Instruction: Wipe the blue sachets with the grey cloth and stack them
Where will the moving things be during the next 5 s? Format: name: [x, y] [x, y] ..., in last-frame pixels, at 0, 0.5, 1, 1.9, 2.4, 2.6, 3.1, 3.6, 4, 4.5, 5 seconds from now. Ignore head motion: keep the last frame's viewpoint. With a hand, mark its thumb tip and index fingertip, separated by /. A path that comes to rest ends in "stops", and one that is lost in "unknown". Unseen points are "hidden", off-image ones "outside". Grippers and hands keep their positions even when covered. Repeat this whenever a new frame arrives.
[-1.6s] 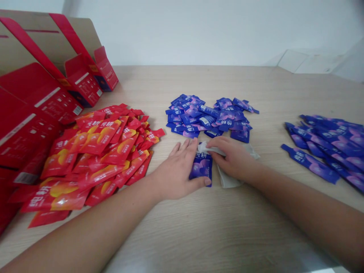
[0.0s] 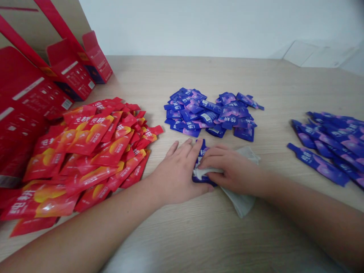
grey cloth: [238, 188] [237, 179] [236, 174] [240, 183] [242, 192] [241, 181] [246, 193] [242, 181] [242, 180] [242, 171] [241, 190]
left hand: [212, 190]/[203, 141] [211, 196]/[201, 141] [210, 191]/[203, 141] [210, 190]/[201, 141] [209, 187]/[204, 140] [210, 186]/[203, 140] [209, 186]/[203, 143] [212, 181]/[204, 143] [211, 185]/[204, 141] stops
right hand: [208, 173]/[200, 173] [215, 157]/[206, 154] [207, 155]/[200, 156] [206, 161]/[204, 155] [211, 179]/[207, 184] [210, 167]/[205, 170] [213, 178]/[208, 177] [210, 163]/[205, 164] [213, 162]/[209, 159] [212, 150]/[207, 150] [207, 179]/[203, 180]

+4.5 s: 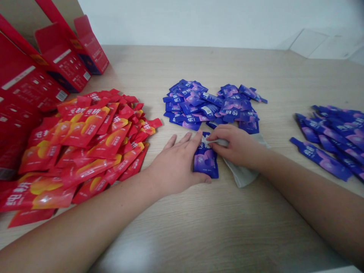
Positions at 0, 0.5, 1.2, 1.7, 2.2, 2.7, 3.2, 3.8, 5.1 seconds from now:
grey cloth: [242, 165] [241, 183] [235, 161] [236, 168] [242, 176] [240, 180] [240, 166] [239, 176] [248, 172]
blue sachet: [206, 159] [203, 152] [206, 147] [203, 159] [203, 162] [204, 161] [205, 162] [205, 162] [197, 146]
left hand: [211, 180]/[204, 133] [209, 181]/[202, 131] [208, 171]/[211, 157] [213, 171]/[200, 140] [214, 192]/[204, 134] [209, 176]/[201, 137] [210, 182]/[202, 137] [211, 191]/[203, 138] [184, 163]/[196, 144]
right hand: [211, 144]/[207, 143] [207, 173]/[202, 174] [222, 130]/[224, 126] [219, 139]/[220, 133] [207, 155]/[203, 154] [210, 160]/[208, 156] [207, 142]/[205, 139] [203, 162]/[199, 159] [215, 147]/[212, 145]

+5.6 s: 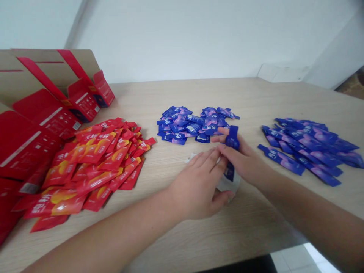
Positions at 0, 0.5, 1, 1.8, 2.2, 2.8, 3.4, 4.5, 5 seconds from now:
grey cloth: [225, 180] [224, 173] stops
blue sachet: [231, 153] [305, 137] hidden hidden hidden hidden hidden hidden hidden
blue sachet: hidden hidden hidden hidden hidden [184, 122] [195, 130] [206, 153] [207, 156]
left hand: [231, 196]/[228, 159] [219, 186]/[219, 163] [222, 186]/[220, 163] [223, 185]/[220, 162] [223, 185]/[220, 163] [221, 185]/[220, 163] [199, 149]/[182, 133] [205, 152]/[201, 158] [206, 153]/[202, 158]
right hand: [220, 142]/[219, 129] [280, 129]/[286, 122] [231, 112]/[239, 105] [192, 116]/[191, 111] [186, 121]/[184, 106] [175, 120]/[176, 116] [191, 110]/[191, 105] unknown

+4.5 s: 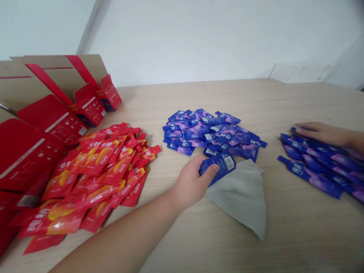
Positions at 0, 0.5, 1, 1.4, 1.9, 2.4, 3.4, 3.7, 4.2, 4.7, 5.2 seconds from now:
grey cloth: [242, 193] [242, 193] [242, 193] [234, 196] [234, 187] [229, 208] [231, 202] [234, 198] [232, 210] [237, 195] [233, 214]
blue sachet: [218, 166] [219, 169] [218, 168] [225, 173] [201, 201] [202, 200] [202, 200] [201, 198] [198, 191] [202, 196] [199, 191]
left hand: [217, 165]/[211, 171] [218, 167]/[213, 172] [218, 169]/[213, 172] [205, 179]/[215, 175] [186, 185]/[199, 174] [212, 222]/[196, 166] [207, 236]/[195, 171] [205, 229]/[196, 171] [211, 233]/[195, 170] [207, 228]/[196, 170] [206, 225]/[196, 170]

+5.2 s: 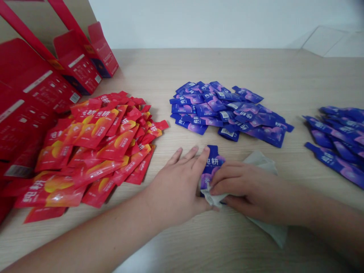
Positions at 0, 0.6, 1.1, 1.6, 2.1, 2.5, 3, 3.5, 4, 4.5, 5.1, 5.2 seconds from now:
grey cloth: [257, 202] [260, 201] [255, 190] [261, 203] [263, 198] [266, 207] [262, 204] [258, 212] [257, 188] [255, 203] [253, 212] [254, 206]
left hand: [218, 207]/[210, 150] [218, 207]/[209, 150] [221, 208]/[210, 153] [209, 201]/[209, 153] [210, 193]/[215, 162] [218, 204]/[215, 154] [219, 203]/[218, 156] [221, 214]/[216, 154] [222, 211]/[213, 148] [217, 201]/[213, 151] [215, 206]/[214, 151] [213, 202]/[215, 152]
right hand: [223, 199]/[214, 204] [225, 185]/[213, 184] [217, 170]/[207, 169] [230, 210]/[217, 215] [229, 202]/[218, 201] [231, 200]/[223, 196] [222, 190]/[213, 188] [223, 193]/[214, 187] [224, 159]/[218, 154] [214, 177]/[207, 175] [215, 193]/[207, 193] [215, 187]/[207, 187]

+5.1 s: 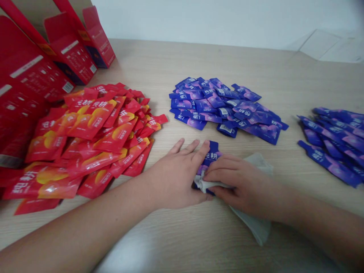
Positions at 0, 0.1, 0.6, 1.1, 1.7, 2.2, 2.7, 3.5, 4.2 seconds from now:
grey cloth: [248, 203] [249, 197] [252, 194] [253, 192] [245, 185] [243, 182] [244, 182] [243, 168] [254, 197]
blue sachet: [208, 168] [210, 169] [212, 169] [210, 160] [215, 176] [217, 181] [213, 170] [221, 178] [217, 176]
left hand: [212, 198]/[212, 146] [210, 195]/[213, 146] [209, 194]/[209, 144] [213, 192]/[209, 147] [224, 197]/[219, 153] [224, 203]/[224, 181] [226, 205]/[227, 194] [238, 225]/[230, 159] [225, 209]/[220, 150]
right hand: [213, 186]/[204, 185] [212, 181]/[204, 180] [219, 173]/[211, 168] [215, 173]/[209, 170] [223, 157]/[219, 154] [226, 151]/[222, 150] [225, 150]/[222, 150] [235, 135]/[234, 136] [219, 180]/[215, 183]

